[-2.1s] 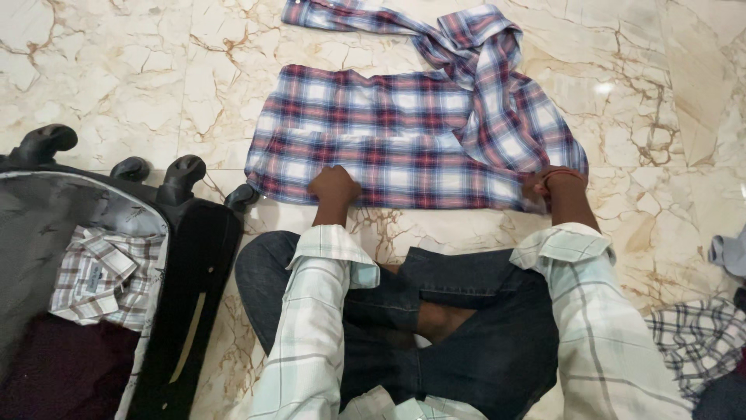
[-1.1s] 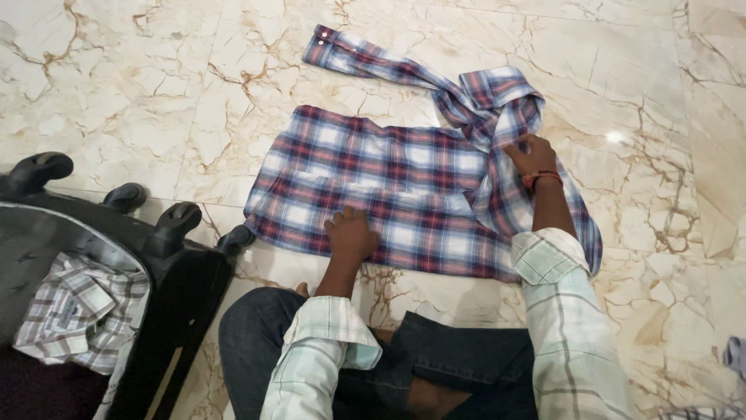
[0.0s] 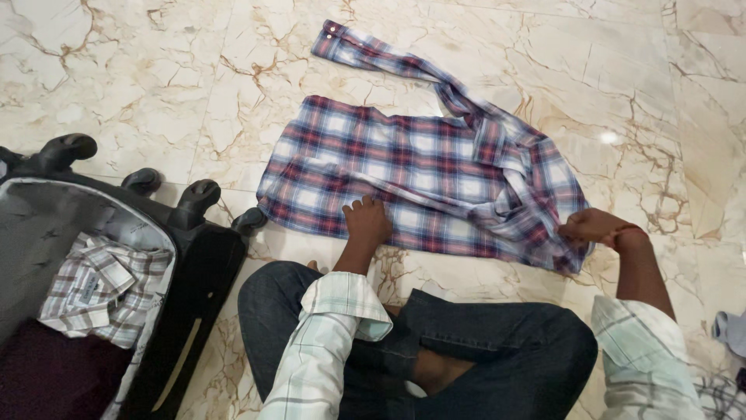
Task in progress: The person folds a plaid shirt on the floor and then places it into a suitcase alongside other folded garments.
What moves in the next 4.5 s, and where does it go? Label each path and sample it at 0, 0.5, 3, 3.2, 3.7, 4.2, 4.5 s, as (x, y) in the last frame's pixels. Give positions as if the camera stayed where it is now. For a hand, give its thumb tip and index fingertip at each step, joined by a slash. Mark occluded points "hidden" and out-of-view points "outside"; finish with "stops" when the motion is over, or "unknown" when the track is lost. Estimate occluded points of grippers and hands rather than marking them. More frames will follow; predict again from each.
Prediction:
blue and red plaid shirt: (425, 181) (421, 176) (450, 197) (455, 199) (447, 191) (440, 181) (436, 179)
left hand: (383, 219)/(374, 209) (386, 225)/(381, 205) (561, 101)/(563, 79) (547, 86)/(547, 71) (432, 121)/(437, 105) (337, 147)/(347, 145) (305, 153)/(313, 155)
right hand: (559, 226)/(565, 233) (471, 178)/(479, 170) unknown

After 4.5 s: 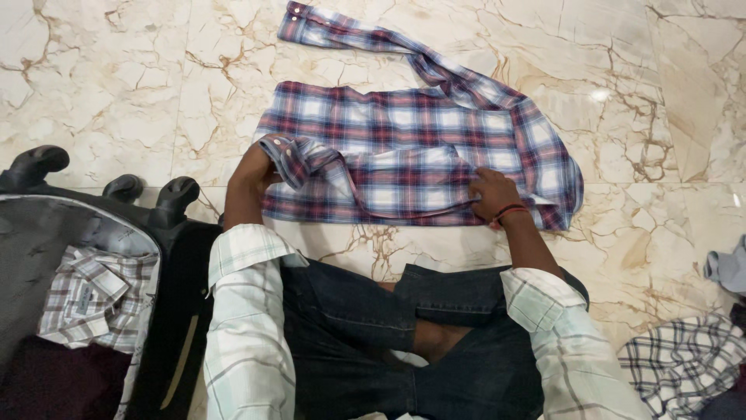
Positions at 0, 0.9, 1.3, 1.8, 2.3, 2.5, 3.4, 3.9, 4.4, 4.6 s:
left hand: (282, 138)/(292, 139) (265, 178)/(242, 179) (261, 178)/(253, 172) (263, 175)/(245, 170) (270, 146)/(251, 139) (246, 141)/(232, 131) (236, 155)/(220, 148) (296, 154)/(273, 133) (329, 192)/(314, 164) (328, 191)/(313, 162)
right hand: (477, 208)/(475, 193) (471, 207)/(476, 199) (472, 213)/(473, 203) (471, 208)/(472, 201) (469, 205)/(471, 202) (471, 208)/(473, 206) (464, 213)/(466, 206) (494, 191)/(497, 181) (498, 184)/(504, 182) (508, 183)/(509, 184)

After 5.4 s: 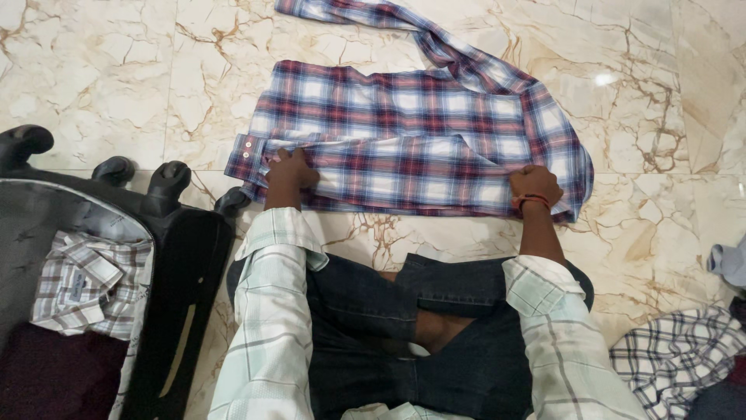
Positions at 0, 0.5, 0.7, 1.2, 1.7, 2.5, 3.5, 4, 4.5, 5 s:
left hand: (317, 177)/(300, 151) (336, 163)/(333, 150) (336, 163)/(330, 147) (333, 157)/(324, 143) (336, 161)/(325, 143) (347, 172)/(344, 149) (397, 184)/(390, 160) (398, 186)/(393, 160) stops
right hand: (523, 173)/(521, 174) (479, 170)/(484, 166) (476, 172)/(480, 164) (479, 170)/(487, 159) (477, 173)/(486, 159) (454, 179)/(464, 150) (397, 185)/(401, 162) stops

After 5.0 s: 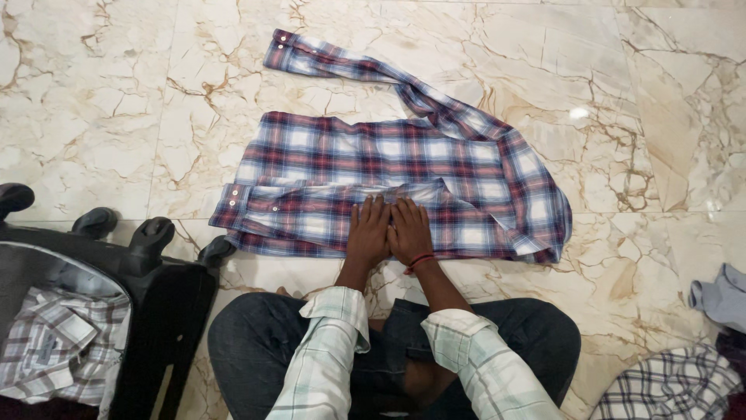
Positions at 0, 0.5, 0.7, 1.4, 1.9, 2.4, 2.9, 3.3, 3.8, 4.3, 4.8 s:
left hand: (390, 227)/(387, 203) (390, 226)/(387, 202) (391, 226)/(388, 201) (364, 210)/(339, 186) (345, 205)/(316, 185) (322, 193)/(289, 181) (306, 186)/(272, 178) (300, 183)/(268, 179) (292, 178)/(272, 173) (293, 135)/(285, 119) (300, 127)/(297, 114)
right hand: (391, 227)/(394, 205) (390, 227)/(394, 204) (390, 226)/(394, 203) (402, 217)/(421, 195) (402, 215)/(421, 193) (422, 209)/(448, 191) (459, 205)/(492, 199) (460, 206)/(492, 199) (467, 199)/(492, 188) (478, 128)/(485, 117) (470, 114)/(484, 100)

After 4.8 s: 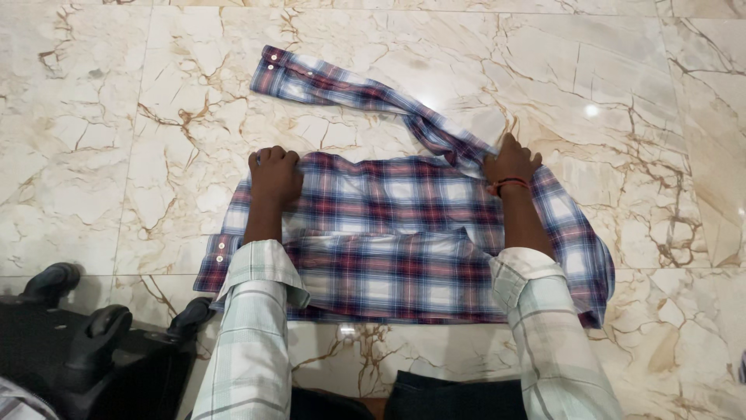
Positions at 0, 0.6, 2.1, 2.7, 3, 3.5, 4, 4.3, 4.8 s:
blue and red plaid shirt: (410, 236) (417, 236) (420, 290) (416, 292) (417, 293) (416, 292) (412, 313) (431, 377) (442, 370)
left hand: (299, 174)/(295, 158) (297, 186)/(296, 175) (274, 328)/(282, 307) (282, 340)/(289, 310) (284, 341)/(289, 309) (285, 344)/(288, 308) (290, 339)/(293, 301) (344, 351)/(357, 300) (409, 402)/(424, 359)
right hand: (489, 158)/(504, 142) (543, 159)/(548, 158) (550, 338)/(552, 324) (480, 263)/(487, 250) (492, 280)/(496, 275) (435, 246)/(442, 240) (444, 329)/(433, 305) outside outside

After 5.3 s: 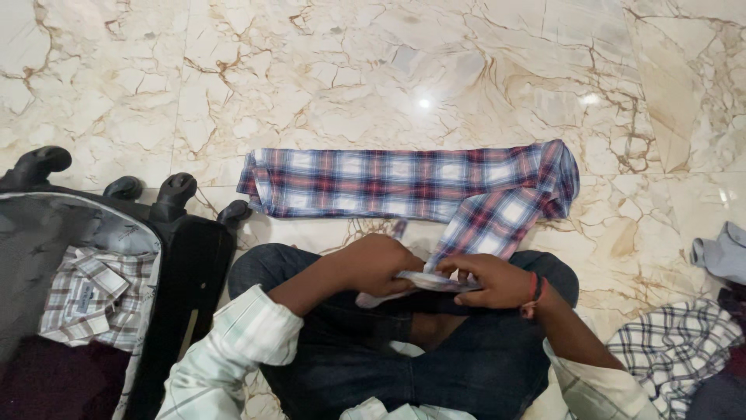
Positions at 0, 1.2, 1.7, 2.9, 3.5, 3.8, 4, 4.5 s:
blue and red plaid shirt: (414, 187) (411, 188) (409, 188) (404, 172) stops
left hand: (405, 291)/(413, 279) (344, 299)/(340, 271) (305, 277)/(313, 258) (266, 148)/(259, 138) (259, 156)/(239, 137) (258, 160)/(233, 142) (250, 156)/(223, 141) (286, 153)/(266, 132)
right hand: (458, 299)/(438, 273) (479, 271)/(474, 266) (480, 255)/(469, 246) (517, 164)/(514, 155) (535, 153)/(534, 152) (536, 149)/(538, 148) (523, 147)/(529, 141) (493, 166)/(505, 149)

